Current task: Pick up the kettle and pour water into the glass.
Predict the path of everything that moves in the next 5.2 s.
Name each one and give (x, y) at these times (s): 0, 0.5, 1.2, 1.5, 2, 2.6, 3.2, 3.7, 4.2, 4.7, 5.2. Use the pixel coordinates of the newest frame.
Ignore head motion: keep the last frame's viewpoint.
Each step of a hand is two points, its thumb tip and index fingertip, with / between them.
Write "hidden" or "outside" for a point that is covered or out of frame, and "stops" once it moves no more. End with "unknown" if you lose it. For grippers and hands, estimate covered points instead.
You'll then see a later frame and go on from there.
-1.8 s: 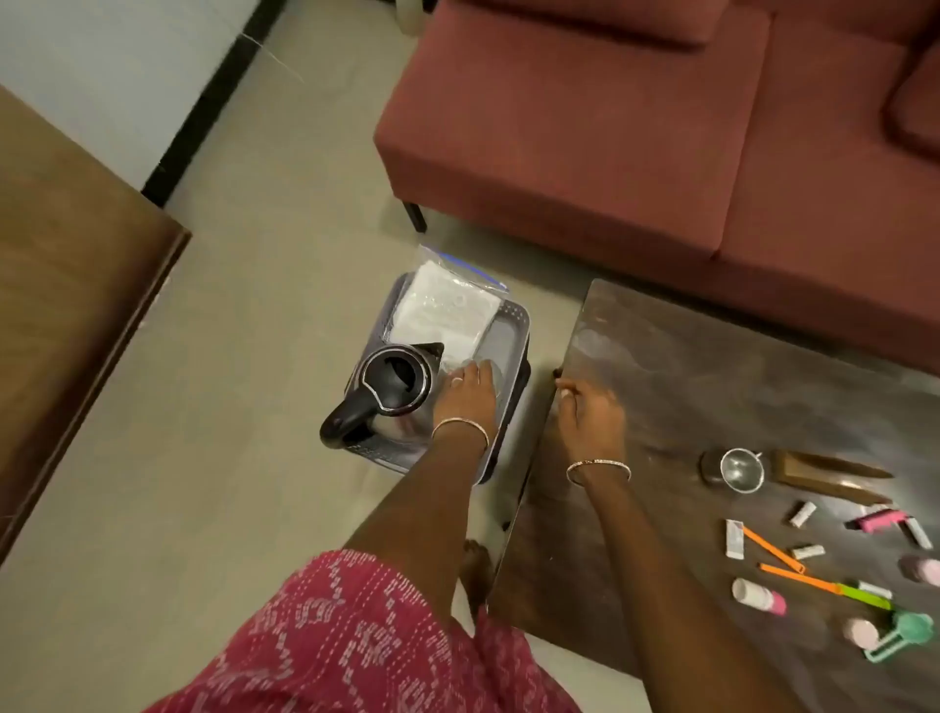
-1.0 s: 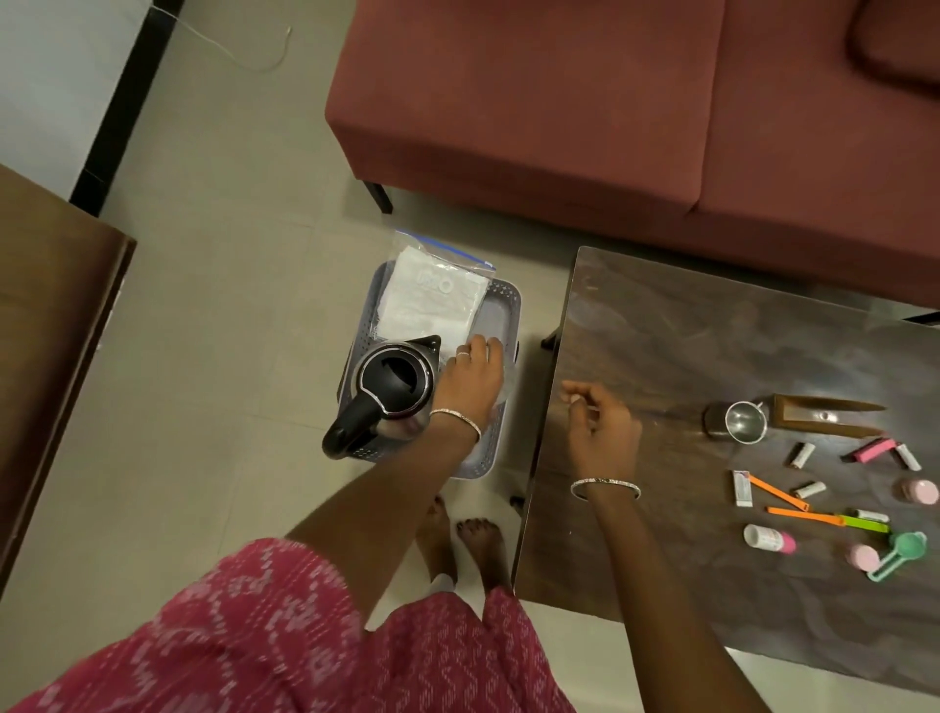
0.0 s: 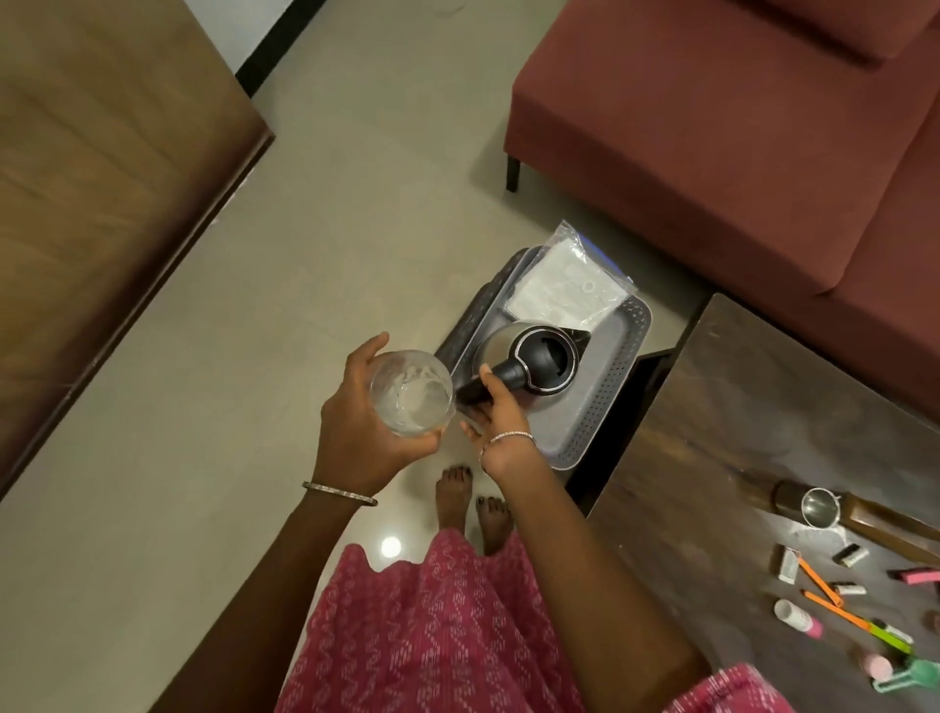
steel electric kettle with black handle: (526, 365) (551, 370) (702, 379) (916, 462) outside outside outside outside hidden hidden hidden
clear drinking glass: (410, 393) (434, 368) (557, 334) (657, 337) (834, 464) outside outside outside outside outside outside
left hand: (448, 437)/(394, 343) (468, 414)/(431, 325) (578, 398)/(554, 286) (673, 412)/(655, 278) (853, 551)/(846, 381) outside outside outside outside outside outside
right hand: (475, 372)/(470, 380) (529, 393)/(519, 407) (736, 417)/(740, 461) outside unknown

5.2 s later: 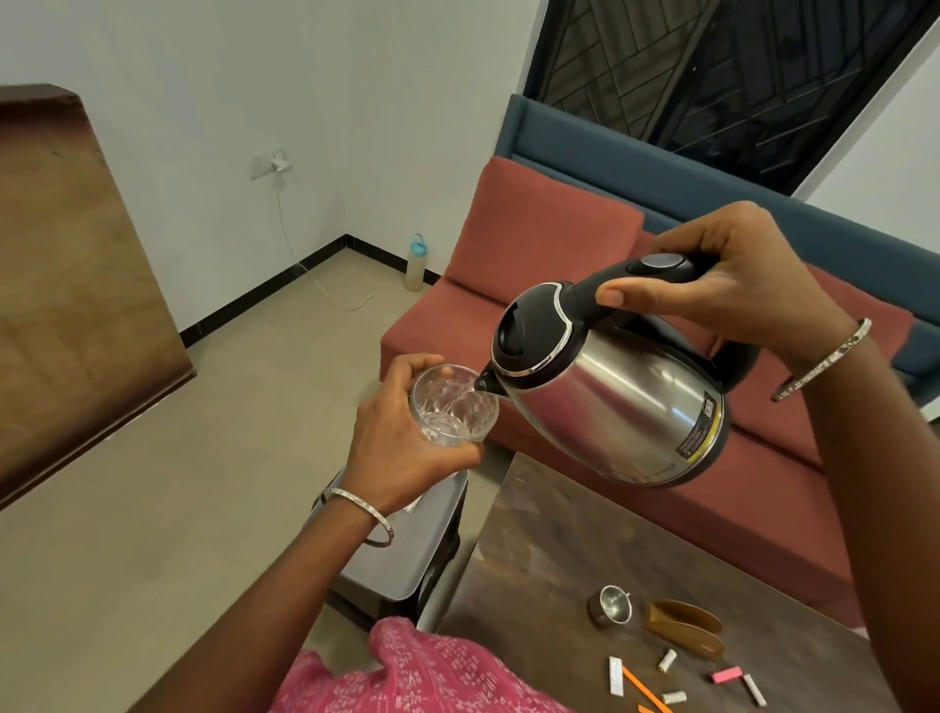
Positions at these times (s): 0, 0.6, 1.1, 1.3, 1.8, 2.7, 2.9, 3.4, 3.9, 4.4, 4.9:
steel electric kettle with black handle: (613, 384) (602, 370) (596, 362) (593, 360) (595, 357) (595, 355) (594, 354) (591, 358) (587, 363) stops
clear drinking glass: (454, 406) (449, 397) (445, 393) (444, 391) (448, 388) (450, 387) (449, 387) (446, 392) (440, 399) stops
left hand: (489, 449)/(443, 361) (482, 438)/(439, 353) (481, 434)/(437, 351) (478, 434)/(436, 351) (482, 427)/(442, 346) (484, 426)/(442, 346) (483, 425)/(442, 345) (481, 430)/(437, 351) (476, 438)/(432, 357) stops
right hand: (607, 289)/(638, 294) (604, 276)/(620, 280) (587, 271)/(622, 283) (585, 271)/(620, 282) (585, 269)/(625, 282) (584, 274)/(622, 284) (581, 273)/(623, 282) (575, 277)/(614, 283) (569, 282)/(607, 284) (570, 287)/(607, 292) (569, 288)/(607, 295)

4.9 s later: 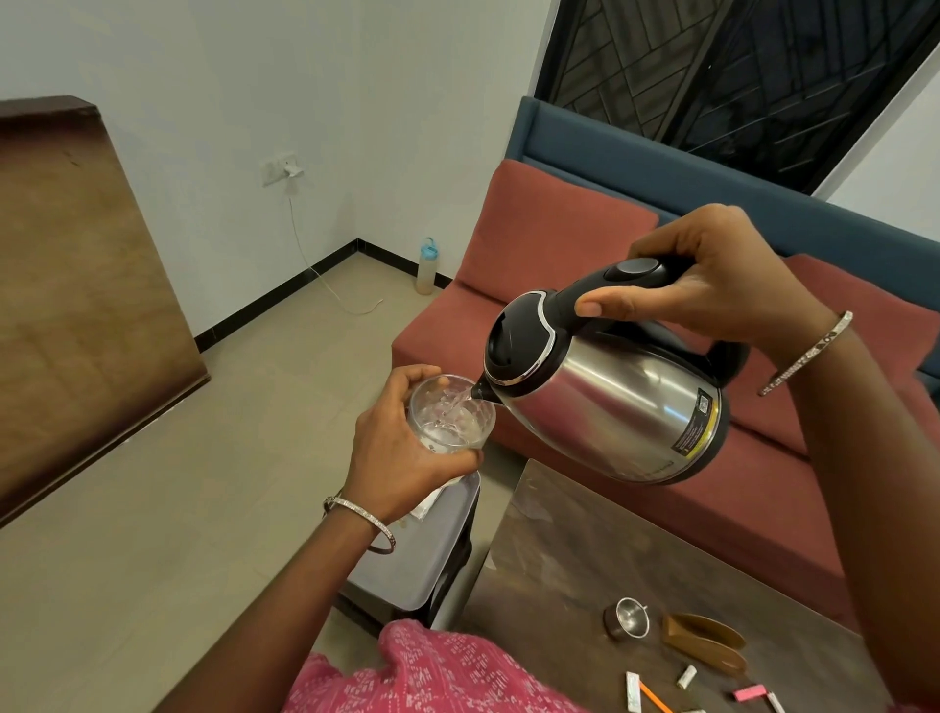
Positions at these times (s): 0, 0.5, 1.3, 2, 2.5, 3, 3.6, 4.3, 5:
steel electric kettle with black handle: (607, 384) (600, 382) (593, 380) (597, 379) (592, 377) (590, 378) (584, 378) (556, 382) (441, 462)
clear drinking glass: (451, 415) (449, 415) (435, 413) (436, 412) (435, 411) (435, 412) (430, 414) (410, 411) (327, 448)
left hand: (485, 457)/(442, 373) (483, 456)/(438, 374) (470, 454)/(426, 373) (469, 454)/(425, 375) (466, 451)/(425, 373) (467, 453)/(424, 374) (464, 454)/(420, 375) (442, 447)/(402, 370) (352, 481)/(326, 417)
right hand: (587, 300)/(626, 305) (577, 302)/(621, 304) (568, 300)/(612, 300) (567, 296)/(616, 302) (561, 300)/(606, 301) (560, 302)/(608, 302) (550, 306)/(601, 306) (523, 302)/(568, 309) (458, 411)/(491, 440)

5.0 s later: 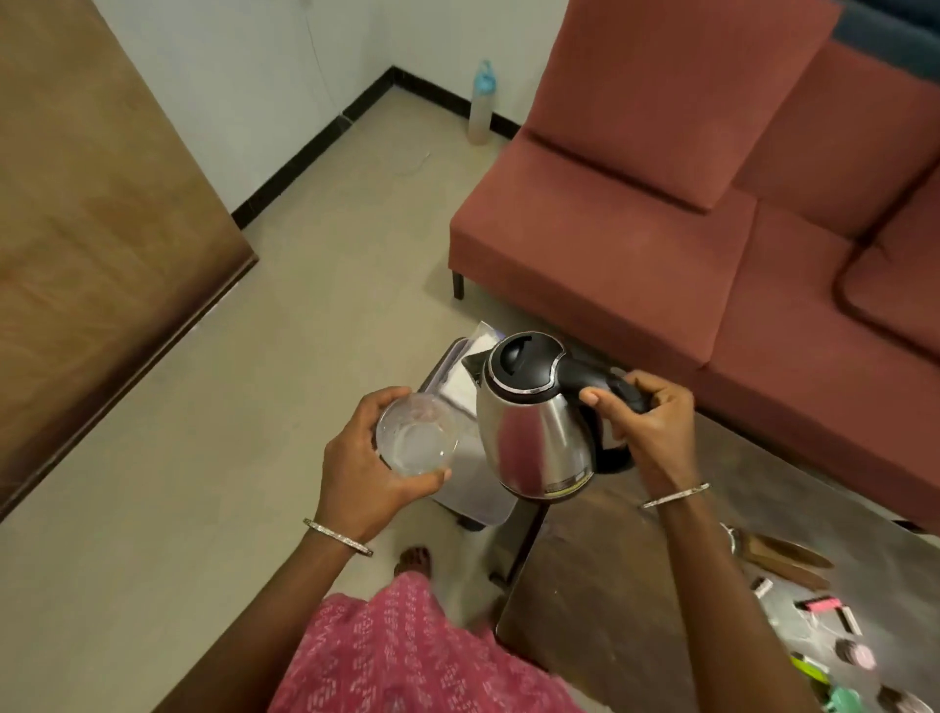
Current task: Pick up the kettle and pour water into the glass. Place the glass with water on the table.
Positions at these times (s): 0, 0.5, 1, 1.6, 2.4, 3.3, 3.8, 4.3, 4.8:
steel electric kettle with black handle: (540, 419) (477, 424) (461, 428) (457, 430) (449, 431) stops
clear drinking glass: (417, 435) (374, 427) (371, 433) (354, 450) (364, 469) outside outside outside outside
left hand: (451, 477)/(410, 394) (406, 461)/(372, 399) (404, 464)/(366, 409) (389, 480)/(346, 420) (398, 503)/(356, 435) outside outside outside outside
right hand: (583, 389)/(617, 417) (510, 392)/(509, 427) (481, 411)/(481, 444) (428, 446)/(427, 457) (427, 460)/(420, 470) outside outside outside outside

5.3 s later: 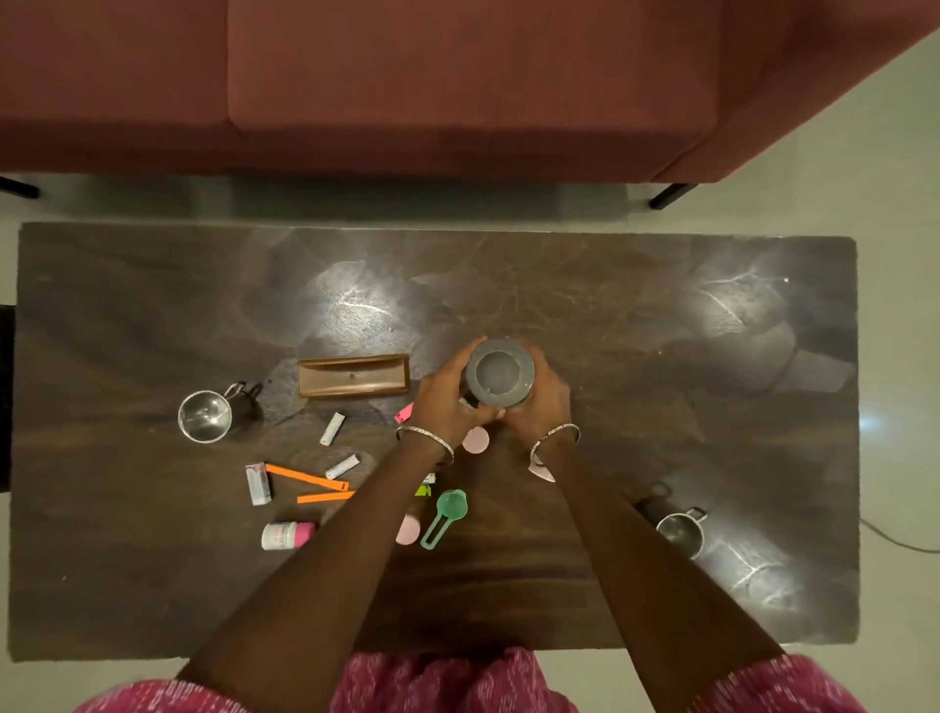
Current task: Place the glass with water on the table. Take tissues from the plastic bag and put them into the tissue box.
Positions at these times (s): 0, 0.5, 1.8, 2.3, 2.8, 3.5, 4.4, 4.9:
left hand: (507, 413)/(483, 342) (504, 416)/(480, 343) (224, 657)/(217, 624) outside outside outside outside outside
right hand: (483, 390)/(505, 346) (483, 390)/(505, 347) (308, 581)/(319, 565) outside outside outside outside outside

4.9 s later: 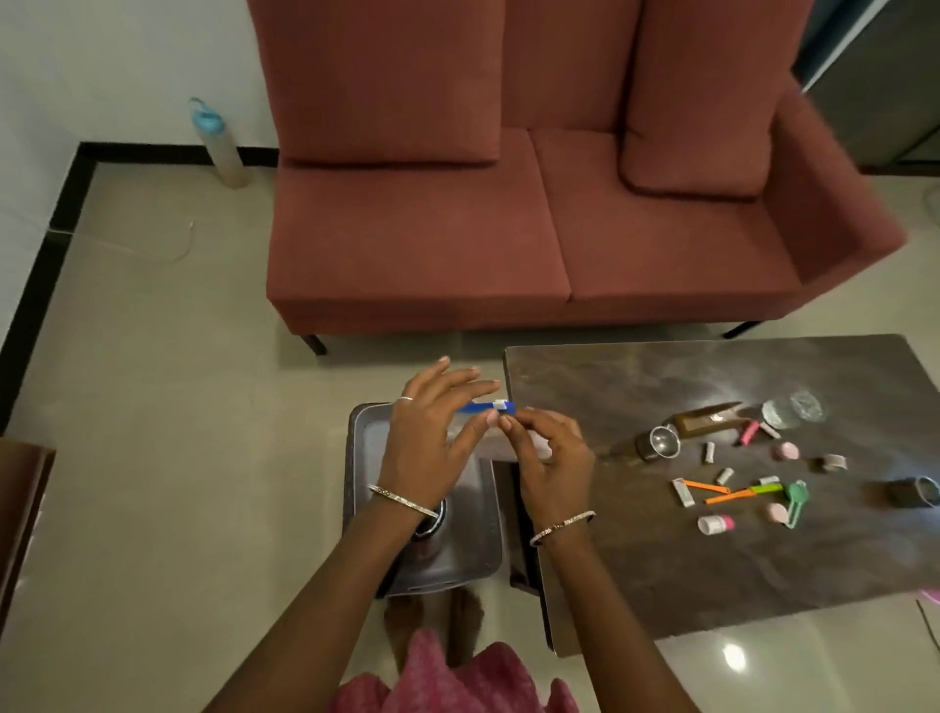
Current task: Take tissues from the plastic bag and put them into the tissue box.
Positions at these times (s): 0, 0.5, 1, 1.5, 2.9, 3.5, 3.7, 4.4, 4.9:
clear zip bag of white tissues: (496, 437) (690, 607) outside outside outside outside outside outside outside
left hand: (493, 410)/(494, 384) (759, 515)/(750, 509) outside outside outside outside outside outside outside
right hand: (505, 420)/(502, 410) (746, 523)/(746, 517) outside outside outside outside outside outside outside

